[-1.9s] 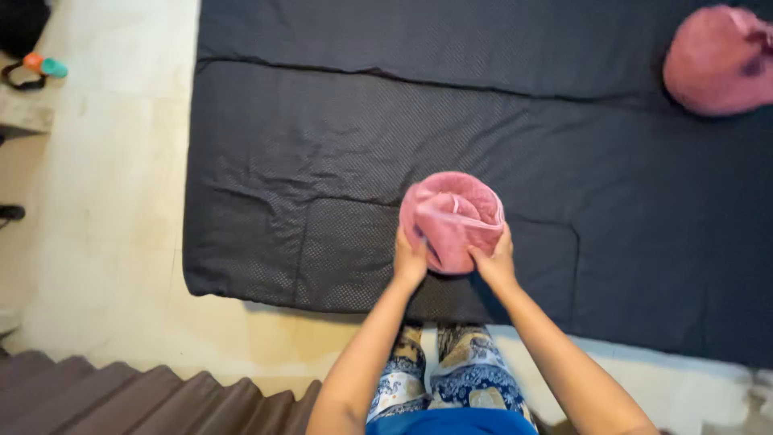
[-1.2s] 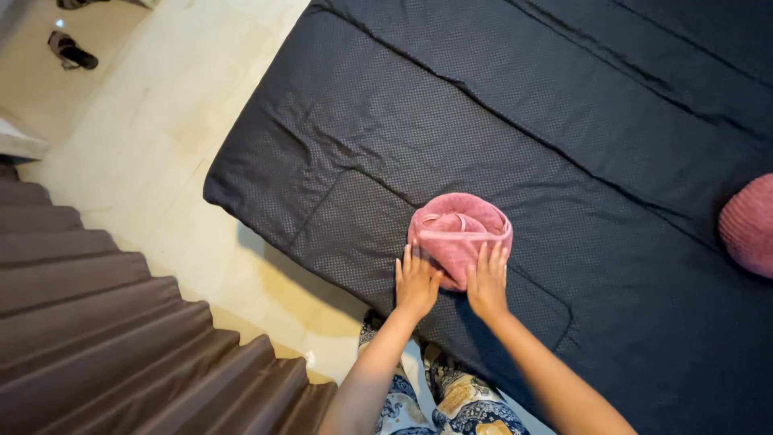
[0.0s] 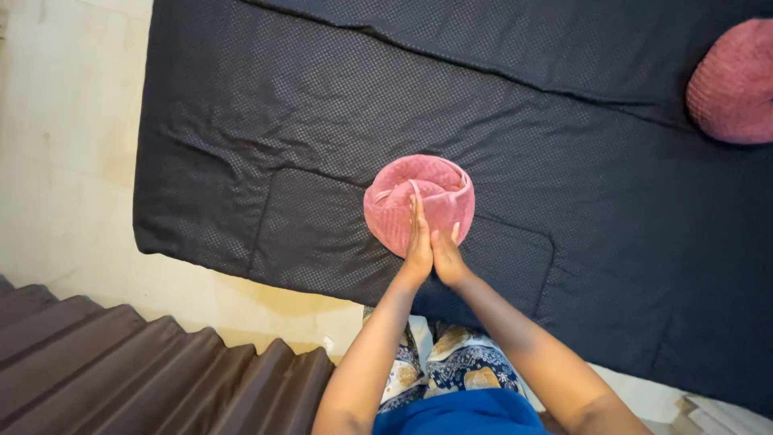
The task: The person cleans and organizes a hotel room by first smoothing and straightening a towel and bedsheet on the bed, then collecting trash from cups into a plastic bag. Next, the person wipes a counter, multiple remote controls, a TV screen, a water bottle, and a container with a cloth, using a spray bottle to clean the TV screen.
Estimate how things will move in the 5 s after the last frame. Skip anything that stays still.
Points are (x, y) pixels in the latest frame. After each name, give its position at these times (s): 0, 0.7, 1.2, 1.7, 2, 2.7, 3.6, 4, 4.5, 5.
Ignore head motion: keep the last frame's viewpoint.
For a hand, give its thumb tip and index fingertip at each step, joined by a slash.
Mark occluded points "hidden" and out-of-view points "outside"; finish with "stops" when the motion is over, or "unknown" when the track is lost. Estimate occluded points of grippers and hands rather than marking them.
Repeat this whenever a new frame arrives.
pink rolled towel: (419, 203) (414, 201) (413, 197) (411, 190) (406, 188) (411, 185) (428, 182) (431, 182) (425, 174) (426, 163)
left hand: (420, 220)/(417, 195) (370, 186)/(376, 179) (407, 193)/(420, 202) (408, 202)/(411, 208) (416, 216)/(407, 207) (407, 218)/(388, 193) (420, 185)/(424, 173) (422, 192)/(424, 183) (414, 180)/(419, 176) (395, 192)/(392, 187)
right hand: (436, 236)/(426, 237) (469, 178)/(453, 171) (431, 184)/(416, 200) (425, 179)/(422, 193) (432, 195)/(435, 190) (441, 189)/(429, 184) (457, 180)/(440, 177) (461, 166)/(440, 167) (456, 164)/(439, 167) (464, 175)/(470, 153)

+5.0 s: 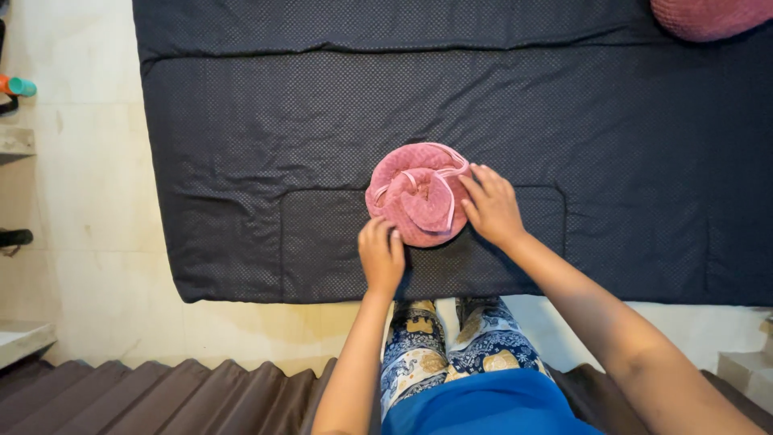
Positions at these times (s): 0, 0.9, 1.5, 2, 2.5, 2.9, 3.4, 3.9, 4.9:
pink rolled towel: (419, 193) (426, 222) (373, 191) (305, 210) (310, 163) (486, 20) stops
pink rolled towel: (710, 17) (710, 17) (710, 17) (710, 17) (646, 38) (717, 4) stops
dark quilted bedsheet: (489, 115) (489, 115) (489, 115) (489, 115) (489, 115) (489, 115) (472, 114) (460, 194) (516, 141)
left hand: (391, 232)/(387, 226) (413, 251)/(388, 241) (353, 221)/(325, 220) (280, 235)/(268, 246) (281, 194)/(266, 197) (332, 201)/(318, 208) (341, 205)/(310, 186) (234, 323)/(246, 348) (396, 308)/(397, 309)
right hand: (464, 200)/(467, 175) (453, 224)/(463, 198) (524, 172)/(517, 160) (669, 93)/(628, 104) (674, 60)/(646, 53) (565, 118)/(570, 107) (393, 195)/(391, 156) (380, 353)/(357, 325) (540, 281)/(543, 277)

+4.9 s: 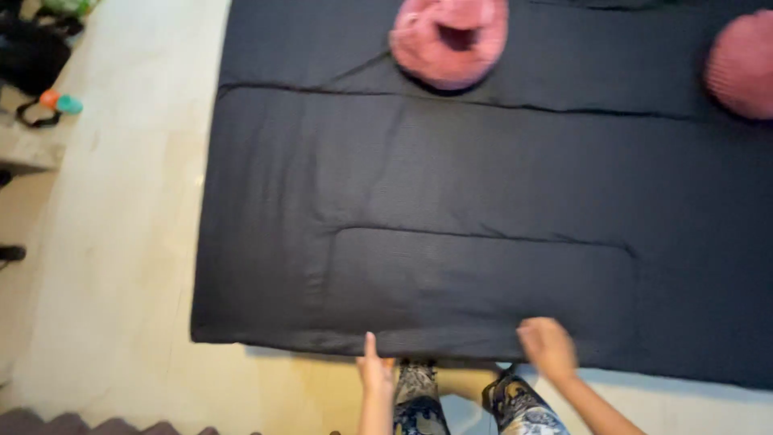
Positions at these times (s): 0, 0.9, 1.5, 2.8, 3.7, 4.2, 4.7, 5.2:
dark quilted bedsheet: (507, 175) (502, 155) (379, 175) (474, 149) stops
left hand: (369, 333)/(372, 336) (429, 287)/(434, 288) (494, 293)/(504, 292) outside outside outside outside outside
right hand: (522, 328)/(527, 324) (645, 272)/(627, 270) (618, 169)/(594, 173) outside outside outside outside outside

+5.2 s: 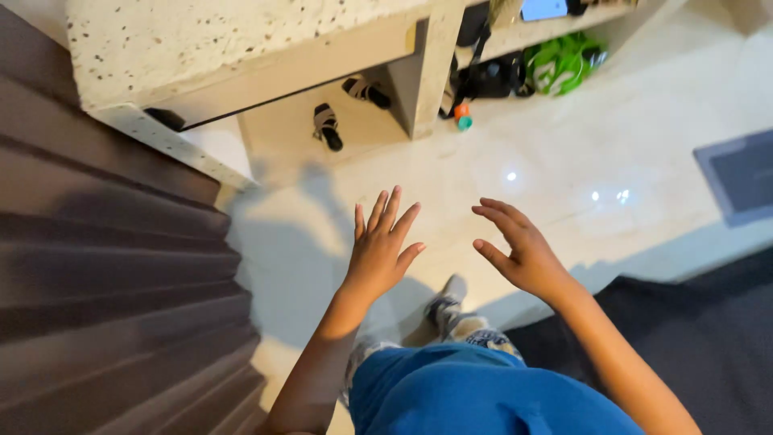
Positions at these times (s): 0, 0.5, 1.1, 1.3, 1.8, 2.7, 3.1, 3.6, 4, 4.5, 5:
orange plastic cup: (461, 111) (461, 111) (461, 111) (461, 111) (410, 74) (426, 142) (486, 53) outside outside outside outside
teal plastic cup: (464, 122) (464, 122) (464, 122) (464, 122) (464, 122) (452, 158) (469, 127) outside outside outside outside
left hand: (422, 245)/(417, 206) (465, 138)/(451, 111) (439, 114)/(420, 103) (443, 121)/(425, 118) (415, 130)/(405, 131) (433, 160)/(425, 163) (439, 154)/(452, 126) outside outside outside outside
right hand: (478, 245)/(477, 209) (540, 93)/(533, 66) (480, 103)/(465, 93) (456, 114)/(444, 105) (423, 93)/(411, 76) (470, 163)/(431, 154) (486, 74)/(466, 44) (612, 23)/outside outside outside outside

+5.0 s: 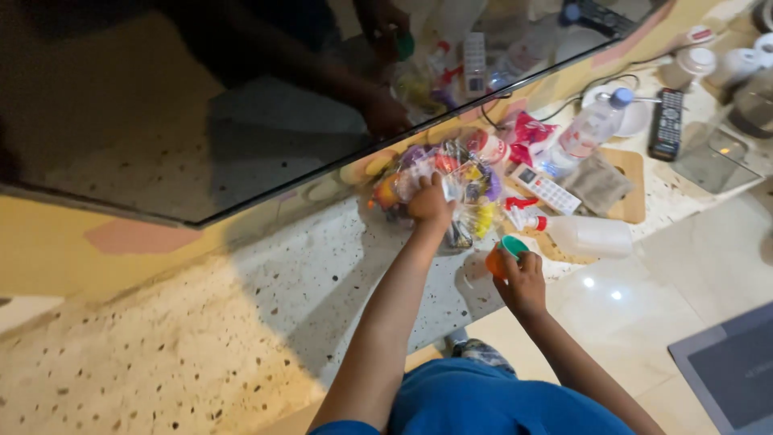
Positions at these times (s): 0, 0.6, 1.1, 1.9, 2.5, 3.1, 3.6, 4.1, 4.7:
orange plastic cup: (499, 261) (484, 258) (452, 250) (448, 262) (448, 262) (448, 262) (448, 262) (453, 240) (398, 237)
teal plastic cup: (513, 248) (497, 248) (460, 245) (457, 256) (457, 256) (457, 256) (457, 256) (464, 233) (414, 233)
clear plastic bag of items: (435, 193) (423, 218) (350, 279) (339, 306) (335, 304) (341, 305) (353, 299) (330, 282) (332, 288)
left hand: (454, 203)/(436, 177) (366, 217)/(361, 205) (275, 290)/(264, 294) (317, 329)/(299, 304) (321, 334)/(305, 311) (310, 298)/(305, 292) (324, 326)/(290, 278) (216, 302)/(218, 303) (255, 330)/(256, 317)
right hand: (497, 276)/(500, 248) (484, 262)/(483, 246) (458, 251)/(458, 222) (323, 333)/(293, 305) (341, 285)/(332, 280) (322, 305)/(314, 290) (358, 246)/(346, 247) (452, 253)/(469, 222) (405, 261)/(398, 245)

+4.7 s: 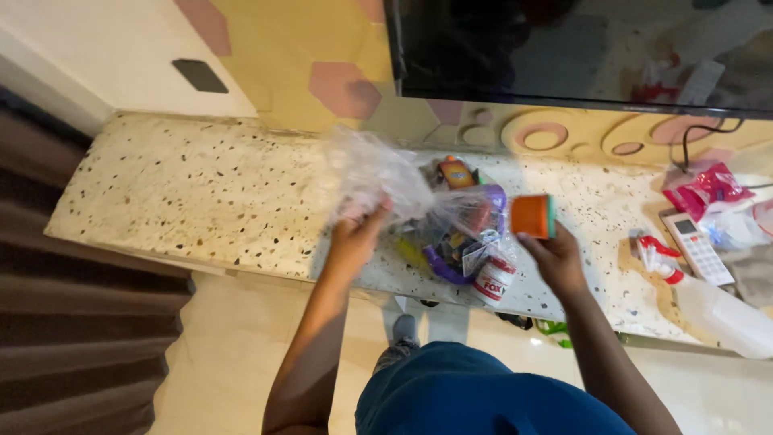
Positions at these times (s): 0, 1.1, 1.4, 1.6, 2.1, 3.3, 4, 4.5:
orange plastic cup: (529, 215) (557, 281) (370, 280) (384, 230) (381, 200) hidden (440, 202) (448, 187)
teal plastic cup: (551, 216) (588, 307) (382, 273) (389, 209) hidden hidden hidden hidden
clear plastic bag of items: (447, 224) (418, 249) (437, 248) (415, 244) (416, 216) (464, 231) (462, 231) (450, 223)
left hand: (390, 205)/(389, 201) (350, 230)/(355, 240) (357, 224)/(372, 237) (353, 195)/(387, 200) (334, 103)/(371, 111) (495, 216)/(484, 208) (434, 195)/(421, 164) (402, 196)/(425, 215)
right hand: (522, 239)/(523, 224) (512, 303)/(527, 283) (363, 319)/(375, 291) (386, 237)/(397, 213) (444, 269)/(515, 201) (494, 221)/(486, 172) (522, 236)/(523, 219) (476, 241)/(475, 224)

